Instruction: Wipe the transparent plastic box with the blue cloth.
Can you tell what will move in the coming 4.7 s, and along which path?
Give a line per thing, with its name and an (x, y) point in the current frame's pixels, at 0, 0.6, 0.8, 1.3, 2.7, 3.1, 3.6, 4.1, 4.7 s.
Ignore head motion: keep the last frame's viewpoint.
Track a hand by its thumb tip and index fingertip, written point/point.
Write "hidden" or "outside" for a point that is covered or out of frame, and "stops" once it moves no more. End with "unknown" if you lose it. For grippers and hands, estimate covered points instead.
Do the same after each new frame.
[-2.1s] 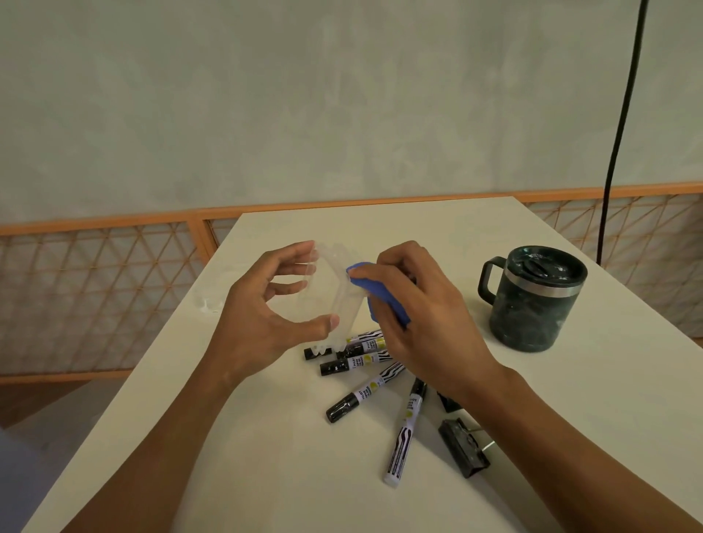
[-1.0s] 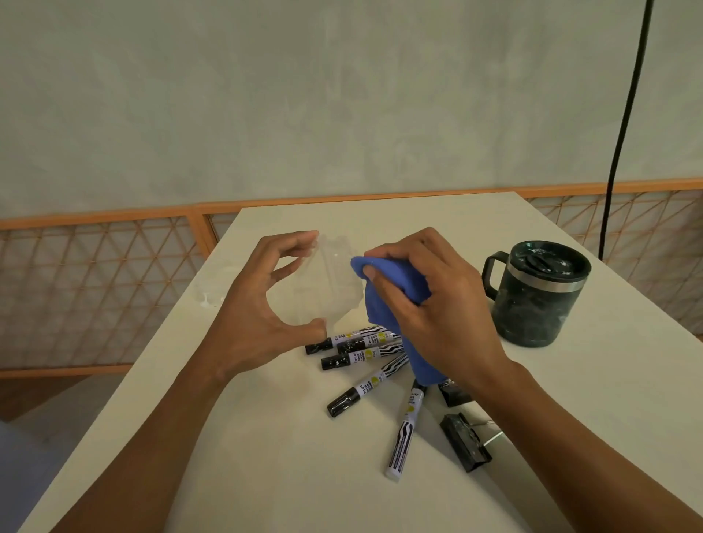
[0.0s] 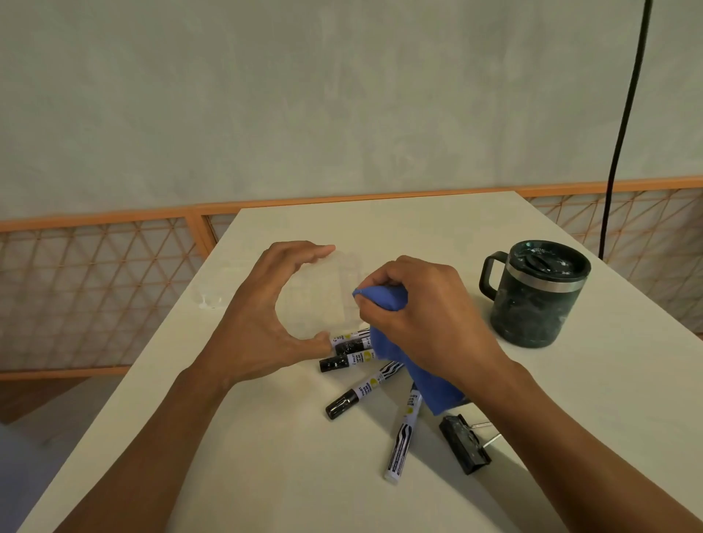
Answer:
transparent plastic box: (324, 293) (323, 296) (321, 292) (322, 295) (325, 294) (319, 294) (324, 289) (327, 275) (318, 268)
blue cloth: (393, 330) (386, 307) (388, 308) (383, 301) (377, 295) (390, 311) (402, 338) (396, 330) (380, 300)
left hand: (328, 336)/(329, 252) (324, 340)/(332, 256) (315, 338)/(323, 253) (316, 339)/(329, 257) (318, 340)/(332, 255) (315, 337)/(325, 255) (323, 333)/(329, 251) (346, 321)/(294, 228) (342, 315)/(292, 220)
right hand: (365, 299)/(364, 297) (362, 285)/(356, 277) (363, 305)/(352, 294) (361, 283)/(363, 274) (382, 286)/(366, 279) (384, 299)/(362, 297) (369, 280)/(370, 272) (373, 282)/(372, 267) (363, 280)/(365, 260)

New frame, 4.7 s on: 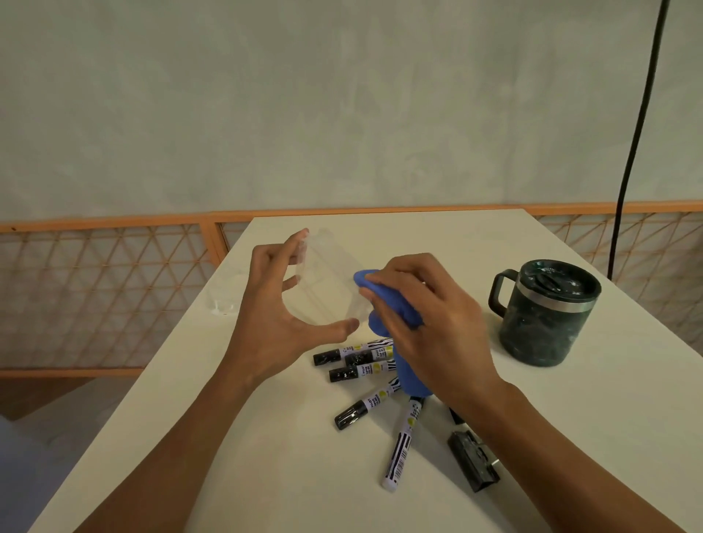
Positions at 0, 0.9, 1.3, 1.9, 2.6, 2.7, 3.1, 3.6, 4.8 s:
transparent plastic box: (333, 280) (327, 278) (329, 278) (328, 278) (357, 306) (362, 305) (339, 297) (360, 305) (342, 300)
blue cloth: (393, 313) (404, 340) (408, 355) (413, 349) (412, 332) (415, 329) (402, 348) (408, 341) (410, 332)
left hand: (355, 327)/(310, 233) (342, 329)/(309, 231) (348, 330)/(311, 232) (343, 332)/(307, 231) (351, 361)/(348, 258) (355, 363)/(353, 259) (338, 350)/(332, 249) (352, 363)/(356, 257) (337, 355)/(336, 251)
right hand: (377, 293)/(380, 274) (383, 294)/(382, 288) (381, 302)/(378, 300) (387, 295)/(388, 288) (396, 288)/(386, 272) (400, 281)/(391, 267) (386, 309)/(366, 306) (386, 283)/(384, 270) (406, 311)/(393, 311)

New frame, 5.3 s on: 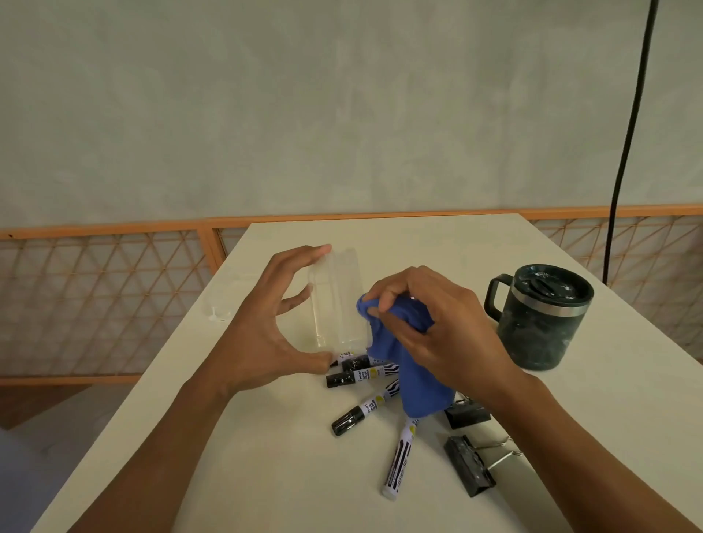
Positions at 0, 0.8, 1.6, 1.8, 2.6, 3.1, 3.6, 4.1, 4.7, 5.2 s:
transparent plastic box: (337, 301) (355, 297) (350, 292) (325, 279) (319, 297) (326, 297) (323, 290) (350, 294) (330, 291) (354, 286)
blue cloth: (409, 357) (404, 355) (407, 344) (394, 356) (393, 369) (390, 389) (401, 378) (419, 334) (411, 350) (430, 343)
left hand: (334, 361)/(329, 255) (361, 349)/(340, 243) (351, 302)/(339, 264) (317, 287)/(322, 268) (289, 275)/(329, 273) (302, 276)/(336, 274) (300, 281)/(324, 271) (343, 345)/(329, 266) (332, 336)/(322, 254) (358, 339)/(314, 236)
right hand: (385, 313)/(386, 305) (385, 292)/(390, 274) (389, 288)/(384, 267) (373, 308)/(364, 289) (359, 327)/(349, 310) (350, 333)/(344, 320) (367, 326)/(364, 311) (408, 285)/(406, 263) (392, 289)/(395, 266) (419, 273)/(418, 260)

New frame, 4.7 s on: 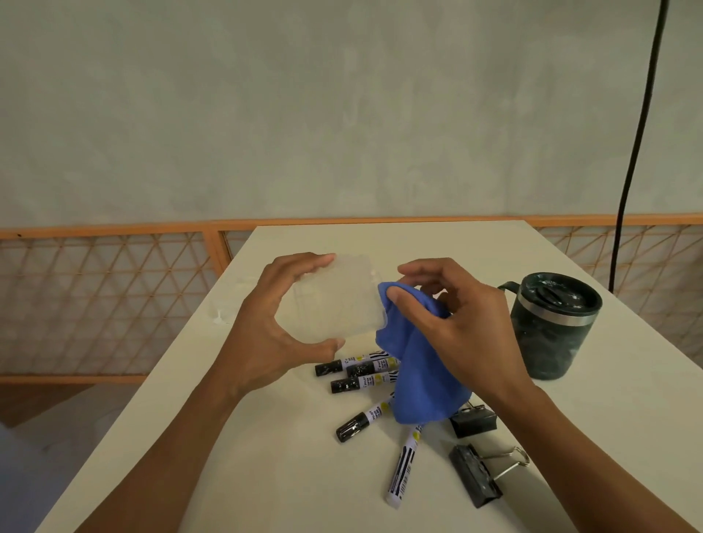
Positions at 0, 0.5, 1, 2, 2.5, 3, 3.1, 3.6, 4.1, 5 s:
transparent plastic box: (337, 297) (362, 292) (355, 294) (360, 305) stops
blue cloth: (418, 357) (437, 351) (424, 315) (391, 303) (396, 299) (353, 299) (355, 315) (386, 300) (369, 305) (382, 292)
left hand: (338, 342)/(329, 260) (365, 345)/(322, 242) (364, 339)/(324, 259) (367, 338)/(336, 265) unknown
right hand: (399, 295)/(403, 273) (427, 280)/(426, 267) (419, 260)/(439, 245) (370, 303)/(360, 295) (400, 297)/(397, 289) (373, 318)/(352, 307) (396, 328)/(354, 325) (405, 321)/(385, 310) (406, 339)/(359, 318) (426, 319)/(402, 321)

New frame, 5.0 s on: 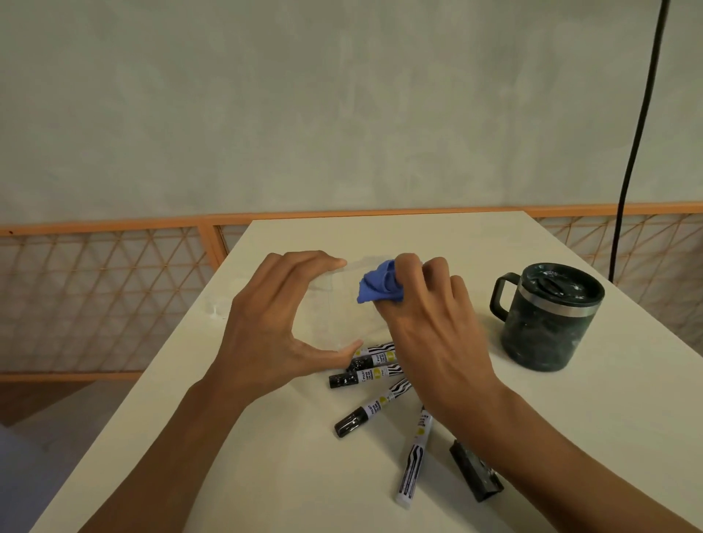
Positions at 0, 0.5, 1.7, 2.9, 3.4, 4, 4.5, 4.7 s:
transparent plastic box: (357, 299) (357, 293) (356, 284) (364, 281) (360, 277) (357, 307) (330, 302) (317, 304)
blue cloth: (380, 285) (391, 288) (398, 276) (388, 286) (407, 310) (407, 273) (410, 341) (400, 339)
left hand: (357, 333)/(330, 262) (355, 324)/(321, 255) (353, 340)/(324, 249) (361, 336)/(331, 262) (357, 337)/(320, 258) (343, 350)/(331, 266) (293, 289)/(301, 257) (291, 269)/(307, 255)
right hand: (426, 312)/(401, 314) (437, 319)/(408, 316) (418, 322)/(392, 288) (398, 329)/(361, 290) (401, 321)/(368, 295) (420, 313)/(387, 282) (397, 311)/(374, 283) (394, 323)/(374, 298)

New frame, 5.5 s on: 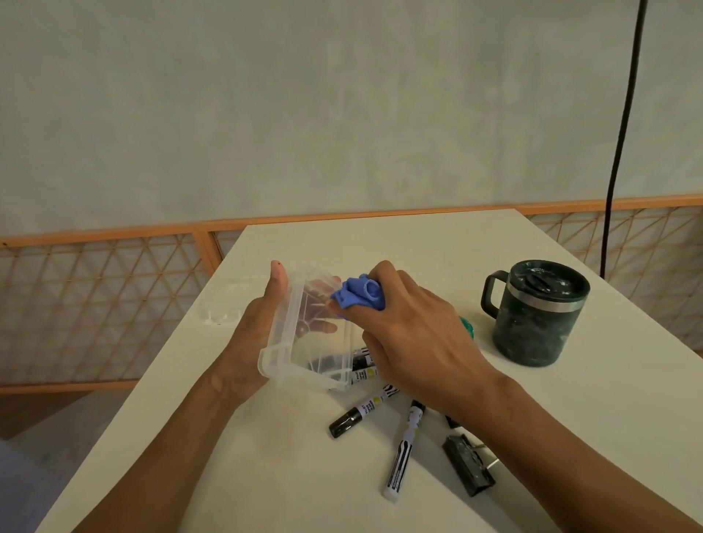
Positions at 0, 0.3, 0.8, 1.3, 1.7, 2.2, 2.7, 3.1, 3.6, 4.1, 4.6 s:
transparent plastic box: (310, 330) (309, 333) (315, 328) (324, 316) (335, 293) (344, 276) (361, 307) (334, 268) (348, 267) (342, 264) (321, 257)
blue cloth: (360, 293) (353, 298) (347, 318) (393, 303) (420, 310) (429, 332) (436, 299) (407, 320) (382, 301) (362, 292) (413, 340)
left hand: (289, 260)/(337, 283) (289, 262)/(338, 287) (285, 266)/(323, 273) (298, 313)/(284, 278) (306, 348)/(284, 273) (340, 344)/(299, 274) (324, 325)/(327, 284) (317, 309)/(308, 278) (338, 318)/(309, 289) (328, 313)/(302, 284) (291, 281)/(290, 257)
right hand: (375, 326)/(346, 301) (356, 328)/(342, 313) (351, 347)/(328, 338) (381, 330)/(365, 313) (398, 294)/(389, 269) (394, 279)/(399, 269) (400, 276)/(401, 261) (382, 297)/(385, 277) (362, 288)/(369, 282) (359, 314)/(344, 286) (389, 284)/(389, 275)

